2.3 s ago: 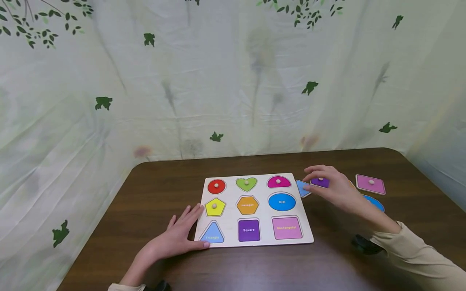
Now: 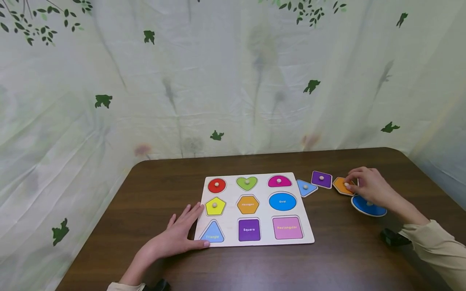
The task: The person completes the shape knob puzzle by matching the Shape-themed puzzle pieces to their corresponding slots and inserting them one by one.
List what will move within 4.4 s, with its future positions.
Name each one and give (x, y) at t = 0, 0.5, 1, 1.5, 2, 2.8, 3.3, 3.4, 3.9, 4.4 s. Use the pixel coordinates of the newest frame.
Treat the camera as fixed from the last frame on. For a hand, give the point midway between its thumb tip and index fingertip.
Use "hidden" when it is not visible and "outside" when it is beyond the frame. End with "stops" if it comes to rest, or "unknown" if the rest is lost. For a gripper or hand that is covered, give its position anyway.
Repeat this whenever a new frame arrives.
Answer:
orange hexagon puzzle piece: (344, 187) (335, 188) (316, 187) (297, 186) (284, 186) (264, 194) (252, 201) (251, 202) (247, 205) (247, 204)
right hand: (338, 185) (328, 187) (310, 187) (290, 186) (278, 187) (257, 195) (246, 202) (245, 202) (240, 205) (246, 199)

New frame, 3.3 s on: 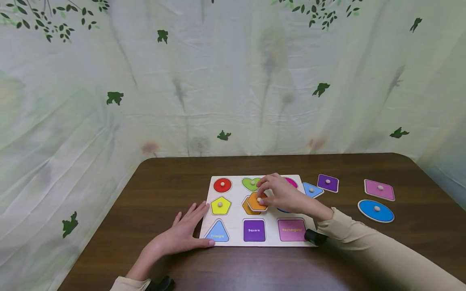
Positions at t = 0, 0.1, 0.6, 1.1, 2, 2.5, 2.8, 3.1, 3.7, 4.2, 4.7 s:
right hand: (252, 202) (251, 203) (246, 205) (252, 199) (283, 189) (307, 193) (321, 194) (333, 197) (355, 203) (368, 209) (370, 212)

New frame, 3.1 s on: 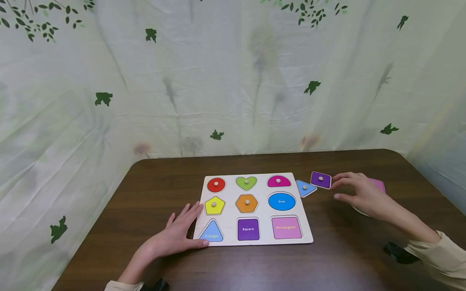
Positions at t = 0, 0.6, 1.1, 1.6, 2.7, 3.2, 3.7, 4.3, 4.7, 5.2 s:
blue oval puzzle piece: (367, 206) (367, 206) (368, 207) (369, 209) (346, 203) (335, 202) (323, 195) (307, 190) (300, 190) (291, 194)
right hand: (326, 194) (347, 200) (360, 205) (362, 208) (340, 203) (329, 202) (317, 195) (302, 190) (294, 191) (284, 193)

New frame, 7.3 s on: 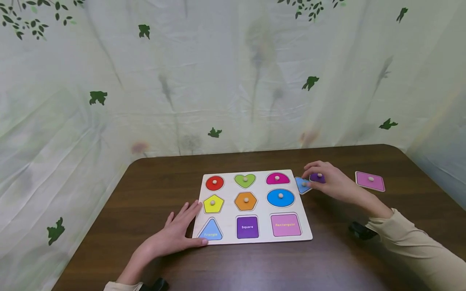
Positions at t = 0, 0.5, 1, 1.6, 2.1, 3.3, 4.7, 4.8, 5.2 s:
light blue triangle puzzle piece: (303, 185) (303, 185) (303, 185) (305, 181) (301, 184) (273, 198) (236, 210) (233, 211) (223, 216)
right hand: (298, 182) (300, 183) (297, 186) (299, 182) (295, 186) (267, 199) (230, 212) (227, 213) (217, 218)

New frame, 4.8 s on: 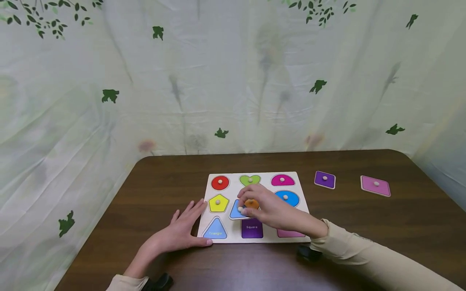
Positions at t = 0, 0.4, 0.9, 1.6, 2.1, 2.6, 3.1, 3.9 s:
light blue triangle puzzle piece: (239, 210) (229, 215) (219, 222) (214, 230) stops
right hand: (233, 212) (223, 217) (213, 224) (207, 229) (209, 228) (224, 217) (244, 206) (283, 192)

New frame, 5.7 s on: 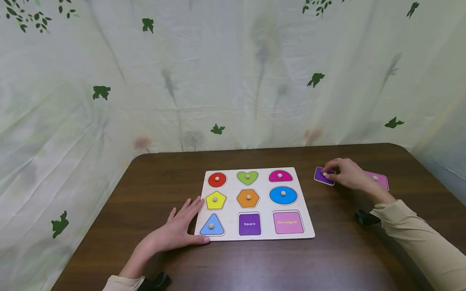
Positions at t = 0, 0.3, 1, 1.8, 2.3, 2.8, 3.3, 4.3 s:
purple square puzzle piece: (325, 176) (324, 176) (317, 177) (300, 184) (288, 190) (278, 197) (267, 206) (250, 223)
right hand: (317, 175) (317, 175) (310, 176) (293, 185) (281, 191) (271, 198) (260, 208) (242, 223)

